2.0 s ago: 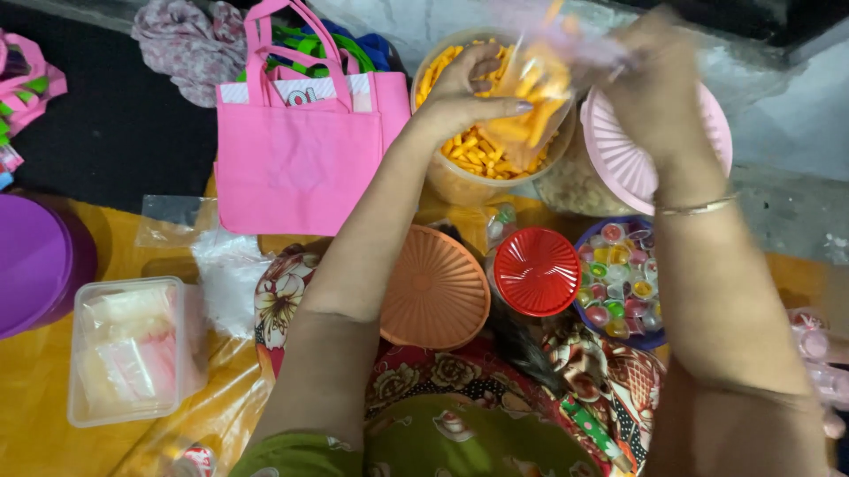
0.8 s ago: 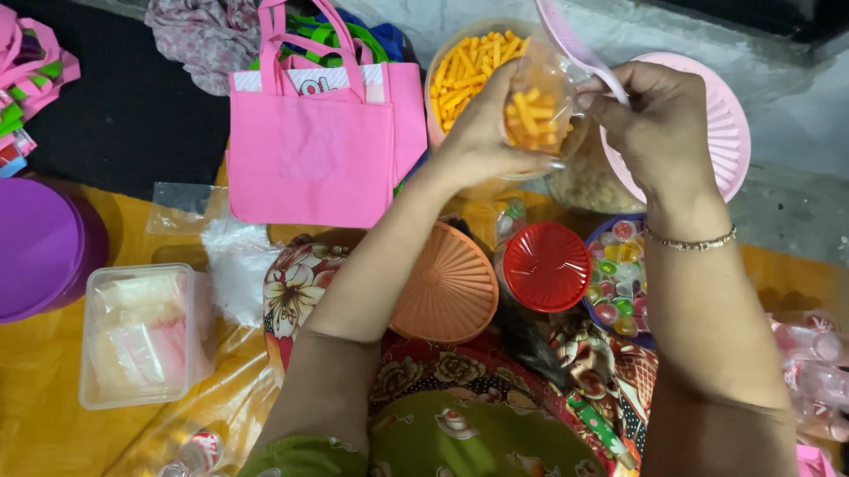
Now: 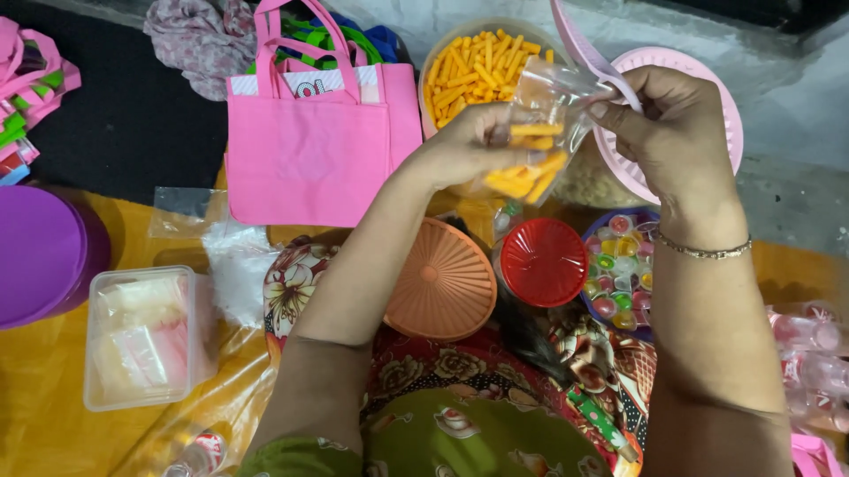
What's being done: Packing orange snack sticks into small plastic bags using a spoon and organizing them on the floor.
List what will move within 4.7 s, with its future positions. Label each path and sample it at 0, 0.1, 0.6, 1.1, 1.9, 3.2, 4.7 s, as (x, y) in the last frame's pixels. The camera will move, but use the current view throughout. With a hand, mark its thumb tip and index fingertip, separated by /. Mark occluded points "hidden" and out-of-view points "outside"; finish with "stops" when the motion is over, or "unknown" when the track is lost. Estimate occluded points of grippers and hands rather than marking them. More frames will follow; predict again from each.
small clear zip bag of orange snack sticks: (541, 133) (537, 130) (507, 117) (444, 95) (449, 104) (512, 123) (518, 90)
lilac plastic slotted spoon: (590, 56) (580, 59) (532, 70) (549, 131) (510, 124) (535, 134) (570, 45)
left hand: (532, 165)/(545, 123) (531, 147)/(537, 123) (547, 155)/(484, 67) (468, 131)/(433, 85) (460, 122)/(450, 97) (532, 126)/(520, 105) (530, 109)/(519, 64)
right hand: (590, 105)/(597, 104) (584, 112)/(593, 108) (543, 112)/(548, 117) (578, 144)/(576, 145) (528, 150)/(528, 145) (537, 139)/(539, 129) (604, 78)/(605, 54)

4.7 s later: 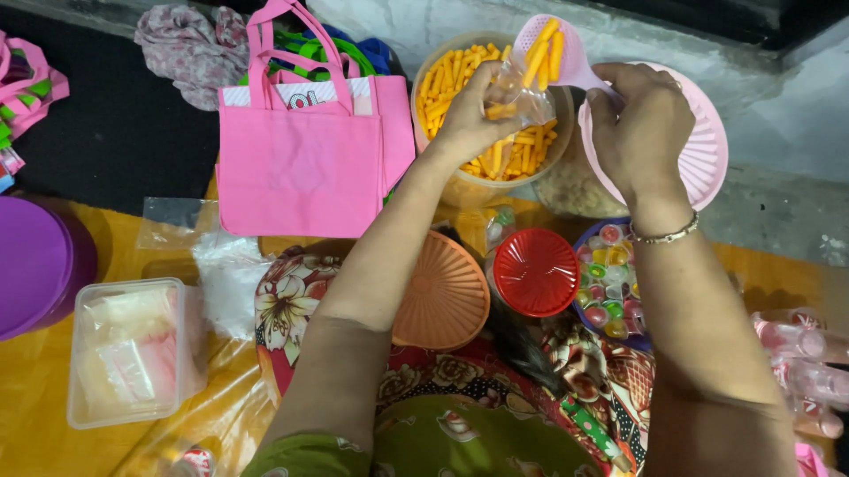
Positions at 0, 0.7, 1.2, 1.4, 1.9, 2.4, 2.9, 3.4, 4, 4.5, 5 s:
small clear zip bag of orange snack sticks: (512, 103) (512, 89) (480, 94) (475, 97) (455, 94) (445, 95) (444, 101) (444, 101) (450, 97) (477, 87) (508, 96)
lilac plastic slotted spoon: (562, 61) (570, 54) (567, 89) (554, 112) (552, 104) (555, 116) (526, 126) (511, 126) (517, 122) (578, 94) (568, 95)
left hand: (524, 122)/(513, 78) (522, 116)/(502, 60) (504, 111)/(478, 56) (503, 123)/(460, 67) (473, 101)/(455, 73) (463, 96)/(442, 70) (463, 102)/(442, 74) (461, 107)/(442, 84) (476, 110)/(446, 77) (498, 109)/(473, 73) (520, 124)/(501, 77)
right hand: (596, 93)/(597, 70) (593, 98)/(596, 75) (571, 115)/(589, 118) (549, 96)/(554, 145) (548, 104)/(560, 119) (568, 144)/(562, 119) (542, 142)/(542, 146) (525, 137)/(526, 134) (535, 141)/(535, 132) (608, 115)/(607, 105) (608, 109)/(601, 95)

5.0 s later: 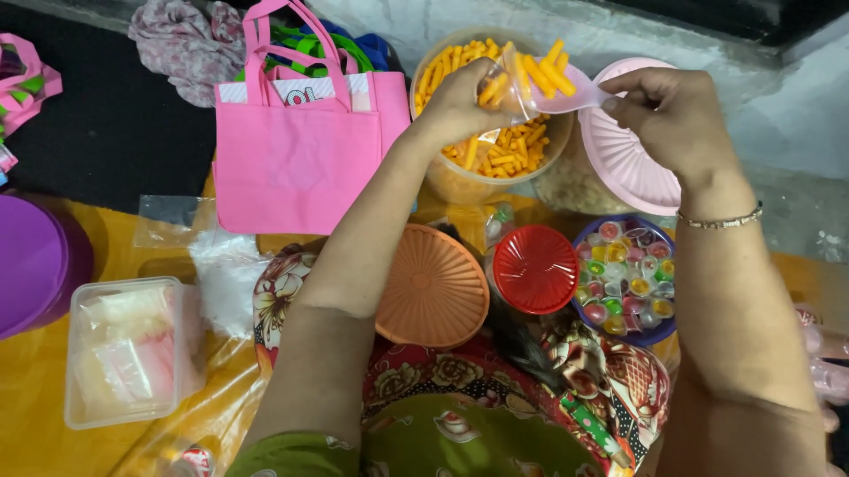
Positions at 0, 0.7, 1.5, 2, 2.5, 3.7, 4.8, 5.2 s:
small clear zip bag of orange snack sticks: (507, 93) (514, 76) (522, 77) (514, 124) (499, 137) (524, 175) (333, 198) (289, 238)
lilac plastic slotted spoon: (568, 91) (570, 54) (536, 44) (502, 111) (516, 104) (568, 107) (461, 332) (433, 340)
left hand: (519, 121)/(500, 73) (524, 116)/(497, 50) (550, 99)/(510, 40) (504, 131)/(467, 62) (498, 169)/(484, 90) (515, 199)/(522, 152) (358, 218)/(341, 164) (304, 246)/(280, 203)
right hand: (607, 105)/(600, 92) (608, 53)/(600, 38) (543, 93)/(556, 67) (540, 127)/(540, 115) (535, 140)/(531, 128) (580, 146)/(587, 139) (489, 346)/(484, 318) (456, 343)/(459, 338)

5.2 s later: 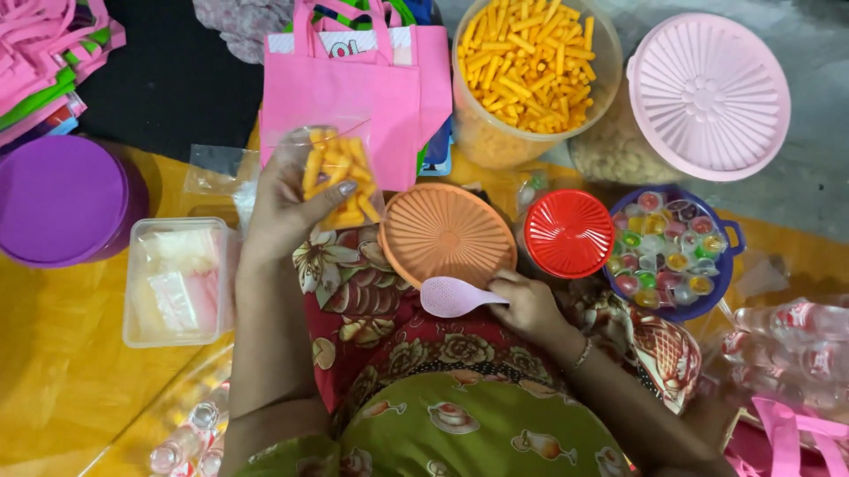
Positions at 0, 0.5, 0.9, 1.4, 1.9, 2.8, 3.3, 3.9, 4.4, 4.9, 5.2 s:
small clear zip bag of orange snack sticks: (334, 175) (221, 191) (247, 201) (364, 216) (500, 239) (531, 262) (546, 246) (542, 251) (544, 237) (545, 247) (541, 249)
lilac plastic slotted spoon: (462, 297) (568, 277) (488, 116) (511, 122) (551, 91) (561, 100) stops
round orange ribbed lid: (447, 240) (518, 155) (538, 50) (544, 70) stops
left hand: (348, 184)/(328, 140) (254, 210)/(197, 151) (282, 217)/(227, 162) (375, 232)/(358, 178) (498, 260)/(503, 206) (544, 290)/(558, 242) (535, 291)/(548, 230) (535, 279)/(538, 243) (537, 267)/(519, 227) (538, 265)/(528, 235) (532, 264)/(531, 228)
right hand: (484, 303)/(487, 298) (587, 259)/(585, 252) (520, 130)/(522, 119) (529, 149)/(546, 125) (575, 123)/(584, 104) (535, 271)/(528, 237) (585, 244)/(593, 234) (579, 239)/(590, 227) (544, 256)/(556, 232) (542, 259)/(549, 210) (541, 263)/(546, 214)

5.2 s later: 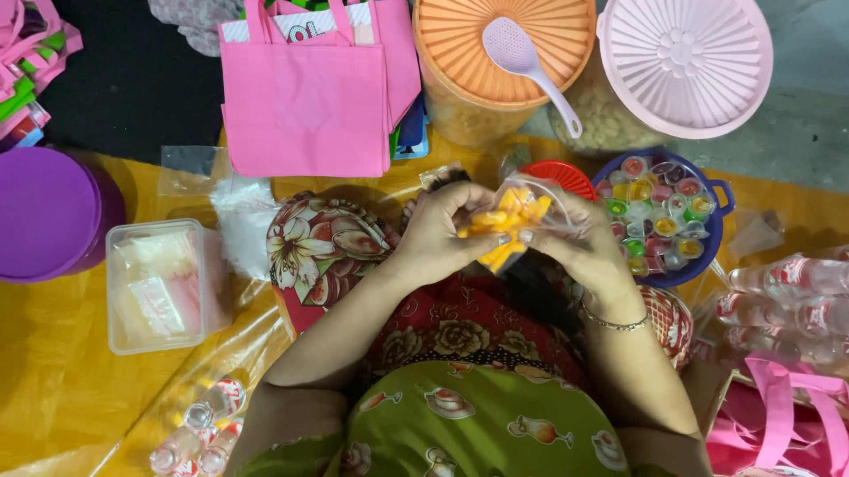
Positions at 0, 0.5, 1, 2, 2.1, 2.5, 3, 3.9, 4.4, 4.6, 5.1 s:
small clear zip bag of orange snack sticks: (511, 221) (514, 220) (517, 214) (514, 216) (510, 221) (506, 226) (506, 248) (506, 256) (505, 261) (510, 258) (510, 256)
left hand: (504, 238)/(501, 201) (511, 245)/(499, 206) (510, 225)/(505, 214) (523, 215)/(516, 172) (514, 213)/(511, 184) (522, 224)/(526, 198) (518, 240)/(526, 220) (509, 222)/(520, 215) (510, 227)/(510, 224) (513, 231)/(515, 232) (518, 250)/(519, 245)
right hand: (510, 236)/(512, 184) (511, 227)/(509, 182) (531, 212)/(535, 178) (515, 219)/(524, 183) (517, 222)/(537, 171) (519, 226)/(539, 192) (509, 241)/(511, 213) (537, 221)/(539, 226) (541, 237)/(546, 236) (541, 250)/(542, 233) (535, 250)/(537, 247)

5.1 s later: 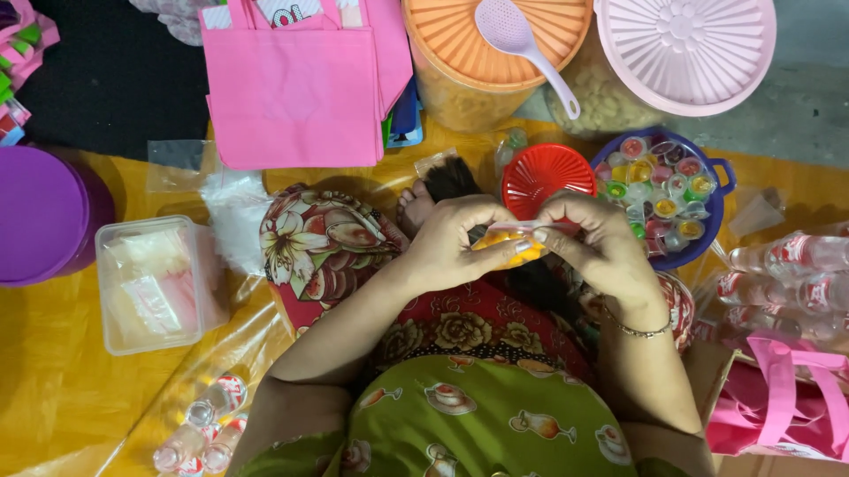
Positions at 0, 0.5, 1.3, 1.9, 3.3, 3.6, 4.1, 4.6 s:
small clear zip bag of orange snack sticks: (509, 245) (509, 250) (508, 263) (507, 254) (523, 261) (520, 244) (510, 237) (498, 218)
left hand: (517, 239)/(518, 234) (516, 241)/(519, 234) (513, 242)/(512, 246) (490, 227)/(492, 232) (514, 284)/(503, 272) (510, 270)/(505, 256) (517, 243)/(513, 235) (507, 207)/(502, 199)
right hand: (534, 238)/(537, 236) (530, 243)/(538, 246) (534, 241)/(546, 248) (547, 233)/(557, 244) (522, 211)/(524, 216) (543, 205)/(537, 197) (551, 203)/(548, 207) (511, 228)/(508, 202)

